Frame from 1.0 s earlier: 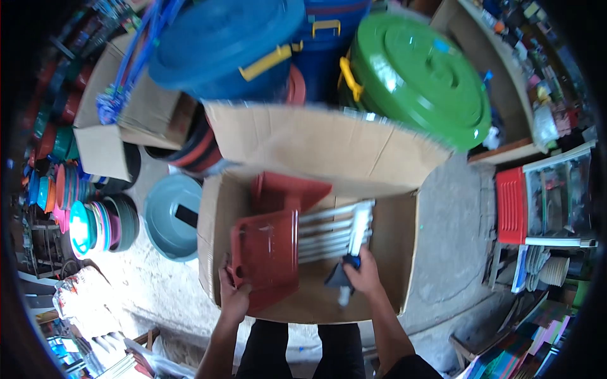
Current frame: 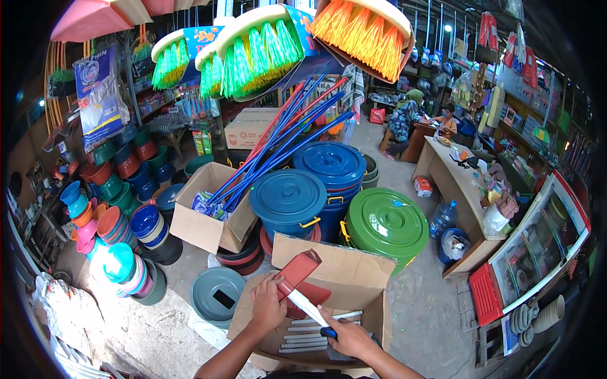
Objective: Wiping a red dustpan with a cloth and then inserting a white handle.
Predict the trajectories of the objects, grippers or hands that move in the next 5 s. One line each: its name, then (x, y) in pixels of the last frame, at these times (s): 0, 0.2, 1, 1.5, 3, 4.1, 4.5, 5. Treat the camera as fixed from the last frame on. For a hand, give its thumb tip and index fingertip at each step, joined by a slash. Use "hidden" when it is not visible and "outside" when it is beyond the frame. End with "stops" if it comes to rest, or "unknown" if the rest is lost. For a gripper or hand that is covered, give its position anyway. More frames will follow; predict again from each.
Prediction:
red dustpan: (297, 272) (297, 272) (298, 272) (301, 268) (304, 277) (312, 301) (293, 289) (283, 279)
white handle: (315, 314) (314, 314) (317, 315) (320, 311) (342, 341) (369, 354) (335, 334) (346, 323)
dark grey cloth: (338, 349) (335, 349) (345, 340) (345, 332) (326, 304) (331, 335) (351, 343) (404, 341)
left hand: (283, 301)/(280, 278) (284, 303)/(281, 280) (286, 303)/(281, 281) (287, 298)/(284, 276) (290, 307)/(287, 284) (303, 330)/(310, 304) (286, 314)/(288, 291) (278, 303)/(277, 280)
right hand: (331, 340)/(321, 308) (329, 341)/(320, 308) (327, 336)/(320, 306) (325, 330)/(324, 301) (317, 314)/(314, 303) (325, 331)/(329, 322) (343, 353)/(346, 335) (408, 353)/(408, 336)

